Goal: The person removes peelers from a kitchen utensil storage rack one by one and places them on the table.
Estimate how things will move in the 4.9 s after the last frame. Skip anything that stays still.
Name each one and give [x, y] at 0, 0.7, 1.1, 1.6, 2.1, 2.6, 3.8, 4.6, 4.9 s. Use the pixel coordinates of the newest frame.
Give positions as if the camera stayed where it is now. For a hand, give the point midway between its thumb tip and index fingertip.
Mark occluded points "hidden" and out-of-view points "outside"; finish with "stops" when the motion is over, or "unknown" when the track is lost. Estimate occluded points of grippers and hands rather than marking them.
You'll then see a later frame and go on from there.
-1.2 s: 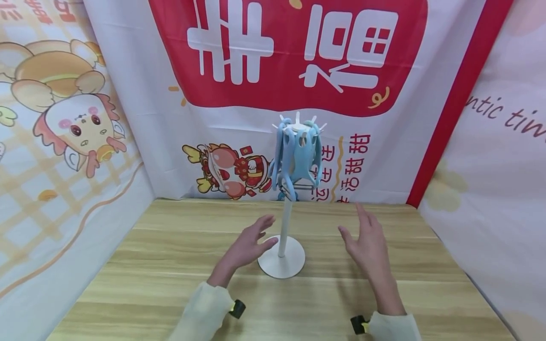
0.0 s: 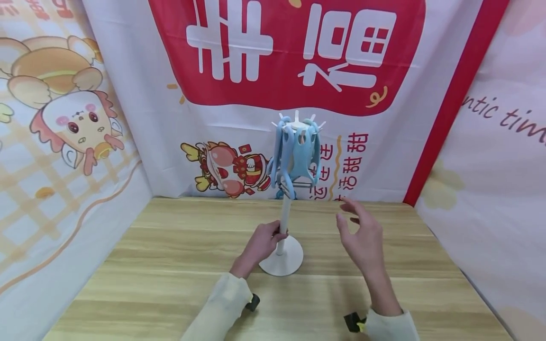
light blue peeler: [300, 162] [300, 162] [300, 161] [303, 161] [306, 156] [313, 159] [328, 198] [335, 228] [336, 233]
right hand: [336, 205] [312, 168] [299, 161] [301, 158] [304, 152] [310, 155] [323, 198] [330, 226] [332, 231]

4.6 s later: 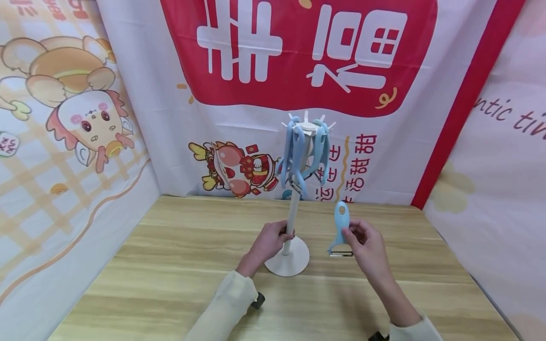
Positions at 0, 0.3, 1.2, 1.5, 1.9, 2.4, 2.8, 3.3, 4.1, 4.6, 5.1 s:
light blue peeler: [342, 229] [344, 234] [339, 252] [339, 258] [340, 261] [339, 269] [335, 274] [333, 279] [331, 283] stops
right hand: [337, 227] [339, 232] [336, 249] [336, 254] [337, 258] [336, 265] [333, 269] [330, 273] [330, 273] [333, 261] [336, 238]

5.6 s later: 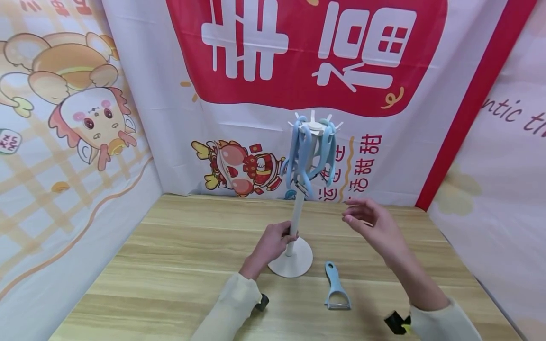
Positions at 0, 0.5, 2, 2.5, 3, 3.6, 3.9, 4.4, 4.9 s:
light blue peeler: [325, 156] [325, 156] [325, 156] [326, 156] [333, 156] [343, 159] [350, 161] [358, 169] [360, 180]
right hand: [340, 209] [336, 194] [324, 162] [316, 155] [323, 153] [333, 152] [341, 154] [350, 163] [352, 177]

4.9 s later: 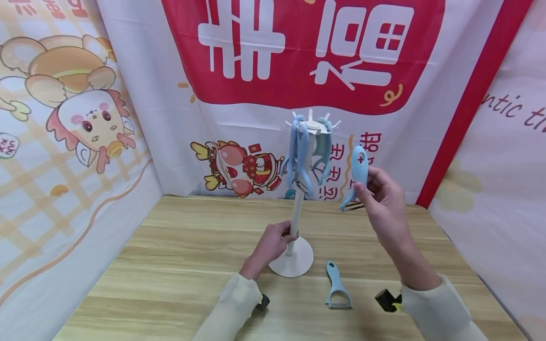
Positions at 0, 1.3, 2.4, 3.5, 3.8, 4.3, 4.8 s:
light blue peeler: [359, 179] [359, 207] [362, 225] [365, 245] [367, 250] [367, 261] [367, 271]
right hand: [351, 176] [351, 202] [353, 220] [359, 241] [360, 247] [362, 258] [363, 266]

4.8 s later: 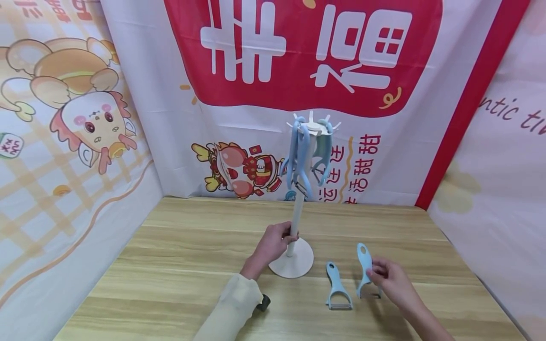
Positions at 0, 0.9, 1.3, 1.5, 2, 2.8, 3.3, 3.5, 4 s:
light blue peeler: [367, 271] [368, 285] [369, 289] stops
right hand: [363, 266] [362, 278] [364, 280] [363, 282] [365, 275] [361, 251] [357, 234] [356, 230] [349, 218]

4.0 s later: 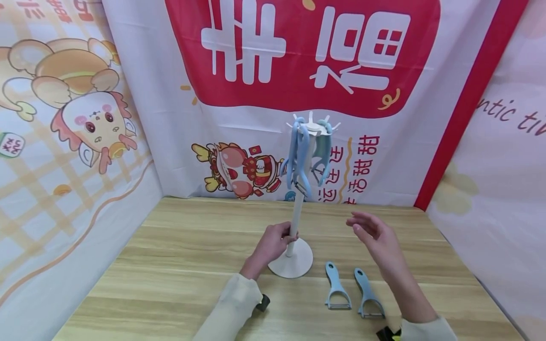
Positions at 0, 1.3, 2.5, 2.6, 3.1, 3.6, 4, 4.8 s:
light blue peeler: [328, 157] [328, 157] [328, 157] [328, 157] [326, 156] [332, 153] [342, 151] [353, 168]
right hand: [348, 218] [339, 185] [329, 152] [328, 150] [323, 146] [330, 143] [337, 139] [348, 153]

